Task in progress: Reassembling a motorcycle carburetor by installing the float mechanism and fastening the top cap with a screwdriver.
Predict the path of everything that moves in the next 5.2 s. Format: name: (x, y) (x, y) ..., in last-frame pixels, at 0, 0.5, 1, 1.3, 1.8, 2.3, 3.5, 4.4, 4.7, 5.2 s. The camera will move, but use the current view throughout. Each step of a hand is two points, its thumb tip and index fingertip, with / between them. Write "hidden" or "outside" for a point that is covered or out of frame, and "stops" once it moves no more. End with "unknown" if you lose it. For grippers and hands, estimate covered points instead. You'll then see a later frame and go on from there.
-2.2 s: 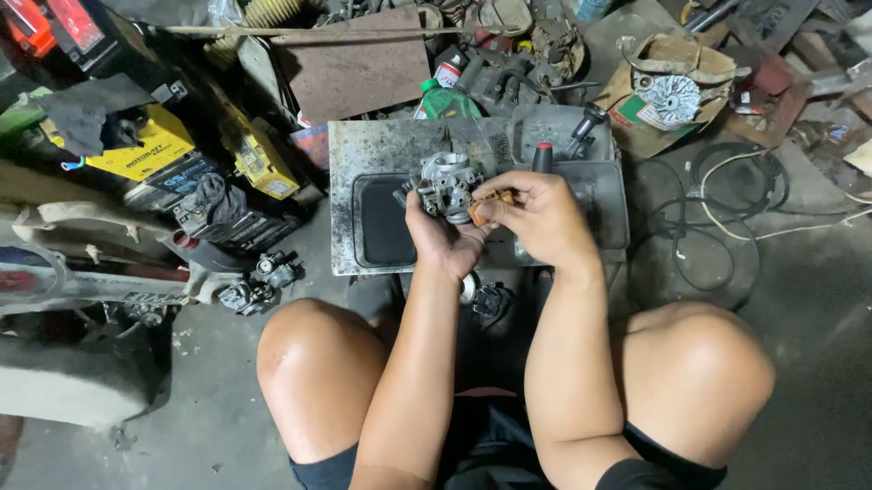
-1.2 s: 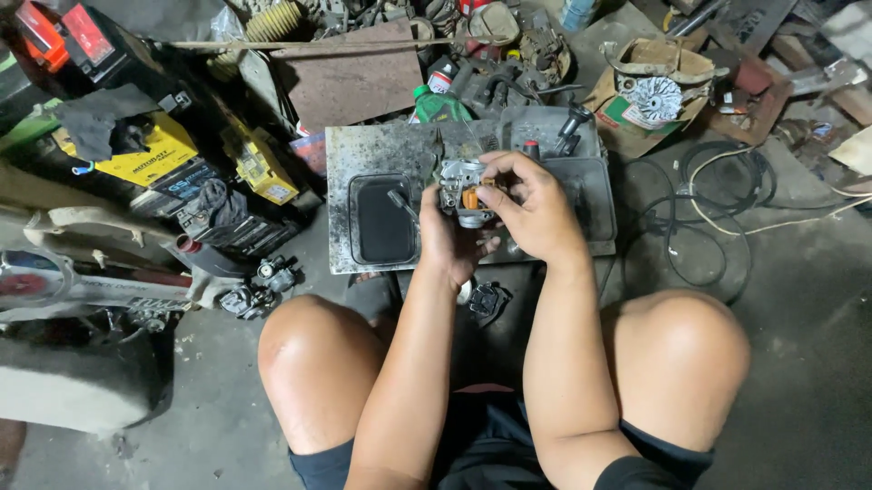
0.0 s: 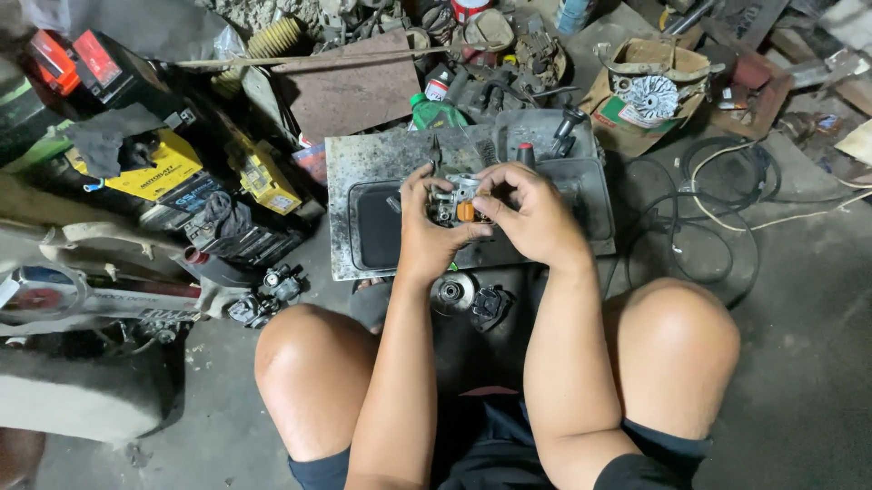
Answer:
silver metal carburetor body: (455, 199) (461, 224) (456, 225) (452, 219) (452, 215) (452, 215) (448, 200) stops
orange carburetor float: (470, 211) (469, 222) (466, 220) (460, 217) (461, 216) (460, 215) (454, 201) stops
left hand: (492, 225)/(447, 189) (497, 246)/(465, 203) (490, 237)/(458, 201) (482, 232)/(449, 197) (480, 238)/(444, 193) (478, 230)/(444, 193) (472, 209)/(437, 187) stops
right hand: (477, 197)/(484, 192) (472, 209)/(478, 203) (470, 199)/(468, 199) (467, 229)/(466, 194) (467, 218)/(469, 194) (471, 213)/(467, 192) (576, 191)/(586, 187) (575, 209)/(583, 204) (557, 203)/(554, 197) (551, 195)/(544, 198)

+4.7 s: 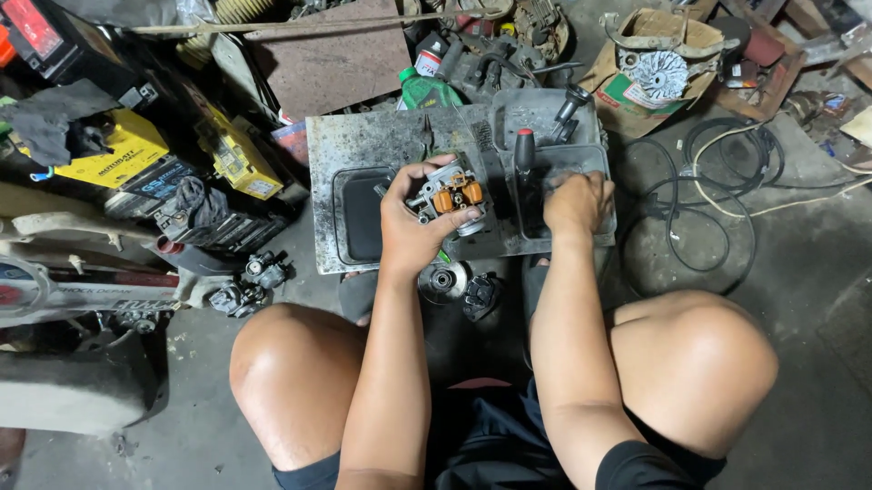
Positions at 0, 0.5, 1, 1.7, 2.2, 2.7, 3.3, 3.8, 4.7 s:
silver metal carburetor body: (451, 195) (445, 197) (446, 200) (457, 215) (457, 219) (461, 222) stops
orange carburetor float: (458, 197) (453, 199) (457, 202) (471, 215) (469, 220) (474, 227) (481, 238) (476, 233) (475, 240)
left hand: (476, 208)/(436, 178) (473, 212)/(431, 179) (476, 218)/(436, 182) (485, 235)/(454, 191) (484, 239)/(455, 194) (484, 249)/(456, 201) (487, 261)/(465, 205) stops
right hand: (556, 192)/(552, 186) (550, 183)/(541, 186) (549, 179)/(540, 184) (488, 185)/(478, 178) (485, 192)/(474, 193) (489, 194)/(478, 191) (486, 217)/(477, 213) (486, 214)/(482, 215) (481, 236)/(478, 235)

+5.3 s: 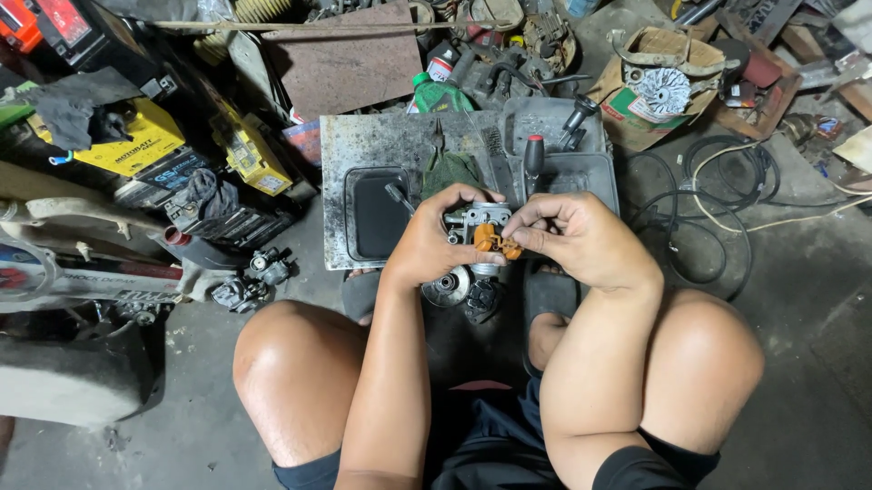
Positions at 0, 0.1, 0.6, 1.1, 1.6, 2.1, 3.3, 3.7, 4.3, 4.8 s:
silver metal carburetor body: (480, 230) (480, 230) (480, 233) (482, 238) (482, 239) (484, 244) (485, 252) (484, 251) (487, 242) (488, 241)
left hand: (502, 261)/(486, 208) (503, 261)/(486, 209) (503, 264)/(487, 210) (505, 270)/(492, 215) (504, 271)/(493, 215) (505, 273)/(496, 218) (505, 279)/(502, 227) (502, 277)/(500, 224) (506, 267)/(497, 216) (507, 267)/(492, 216)
right hand: (505, 239)/(505, 238) (505, 238)/(504, 239) (506, 240)/(505, 243) (510, 241)/(509, 242) (509, 238)/(507, 240) (508, 246)/(510, 246) (509, 247)/(515, 249) (510, 243)/(507, 246) (509, 241)/(511, 232) (509, 223)/(505, 220)

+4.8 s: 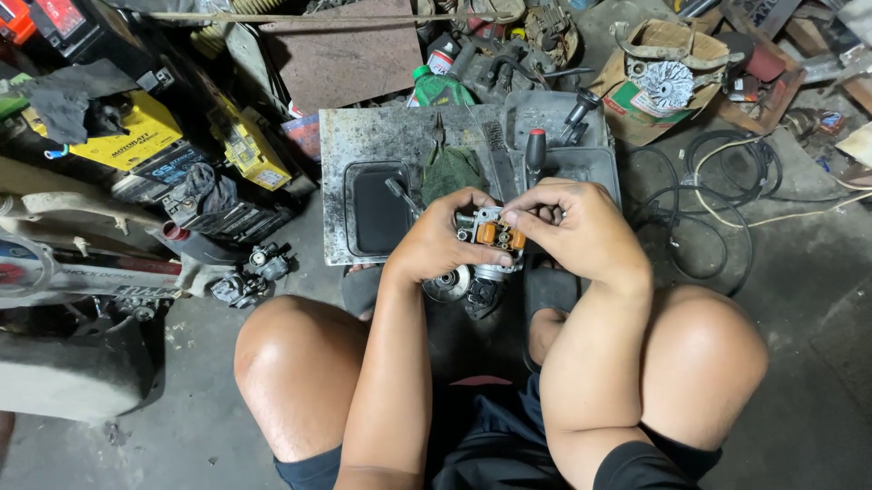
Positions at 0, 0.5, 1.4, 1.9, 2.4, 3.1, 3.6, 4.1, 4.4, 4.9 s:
silver metal carburetor body: (489, 235) (489, 235) (491, 233) (494, 233) (496, 231) (491, 224) (486, 215) stops
orange carburetor float: (500, 235) (499, 236) (499, 236) (502, 236) (503, 232) (496, 226) (492, 215) stops
left hand: (509, 262)/(494, 211) (510, 262)/(493, 209) (510, 264)/(493, 208) (516, 262)/(495, 209) (517, 257)/(497, 205) (512, 253)/(489, 206) (506, 241)/(480, 196) stops
right hand: (511, 218)/(507, 214) (510, 218)/(506, 215) (505, 221)/(502, 202) (505, 222)/(501, 205) (504, 213)/(504, 194) (544, 169)/(541, 162) (560, 191)/(560, 187) (559, 199)/(558, 203) (560, 199)/(558, 203) (561, 193)/(574, 195)

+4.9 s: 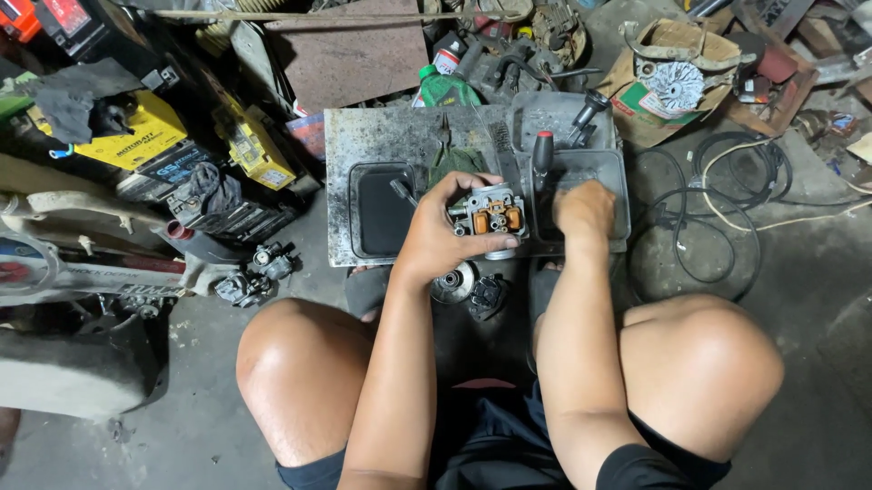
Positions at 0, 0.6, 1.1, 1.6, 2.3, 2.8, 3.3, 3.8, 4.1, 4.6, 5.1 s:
left hand: (512, 245)/(484, 196) (514, 245)/(486, 197) (513, 244)/(485, 195) (516, 244)/(487, 196) (516, 244)/(488, 194) (515, 242)/(486, 194) (517, 245)/(489, 194) (514, 238)/(482, 191) (514, 236)/(480, 192) (517, 248)/(486, 195) (490, 202)/(482, 194)
right hand: (568, 195)/(581, 198) (547, 179)/(544, 167) (527, 196)/(527, 189) (524, 199)/(520, 194) (521, 201)/(522, 184) (526, 199)/(522, 176) (523, 200)/(524, 178) (520, 201)/(513, 180) (517, 201)/(507, 181) (505, 206)/(517, 174) (490, 206)/(496, 175)

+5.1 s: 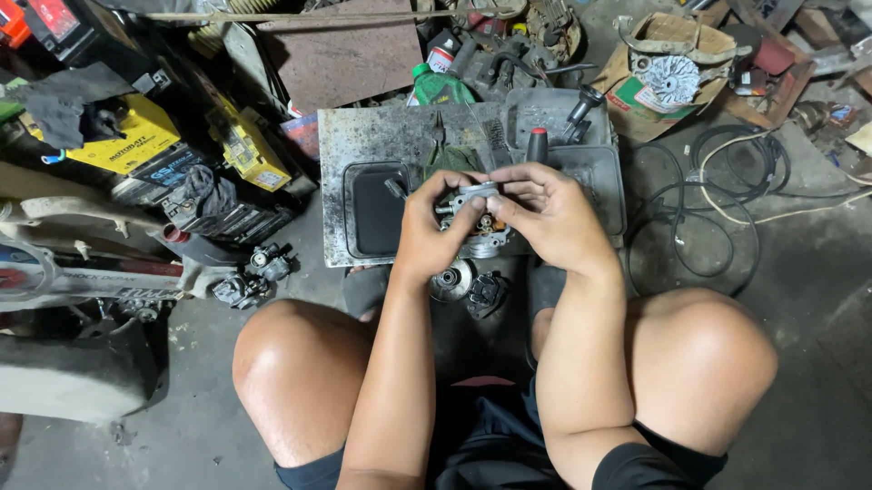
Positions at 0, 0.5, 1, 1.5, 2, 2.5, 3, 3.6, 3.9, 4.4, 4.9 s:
silver metal carburetor body: (476, 216) (470, 217) (472, 216) (460, 214) (459, 211) (458, 208) (455, 207) (458, 208) (454, 206) (418, 194) (409, 196)
orange carburetor float: (489, 220) (485, 221) (486, 220) (478, 213) (477, 209) (474, 206) (472, 205) (474, 207) (469, 204) (430, 188) (421, 189)
black screwdriver with red cap: (537, 147) (537, 147) (537, 147) (537, 147) (537, 147) (541, 153) (571, 134) (557, 144) (548, 150) (546, 149) (535, 141)
left hand: (482, 199)/(474, 192) (477, 198)/(466, 191) (477, 197)/(467, 191) (463, 192)/(456, 188) (459, 189)/(453, 187) (459, 187)/(453, 186) (457, 186)/(451, 186) (459, 185)/(451, 185) (455, 184)/(449, 184) (405, 173)/(403, 175) (396, 174)/(394, 177)
right hand: (482, 204)/(488, 173) (480, 203)/(483, 173) (483, 202)/(485, 172) (594, 152)/(586, 152) (588, 168)/(592, 171) (535, 192)/(542, 183) (562, 182)/(568, 176) (551, 188)/(555, 184) (537, 198)/(542, 193) (546, 189)/(554, 180) (550, 159)/(562, 148)

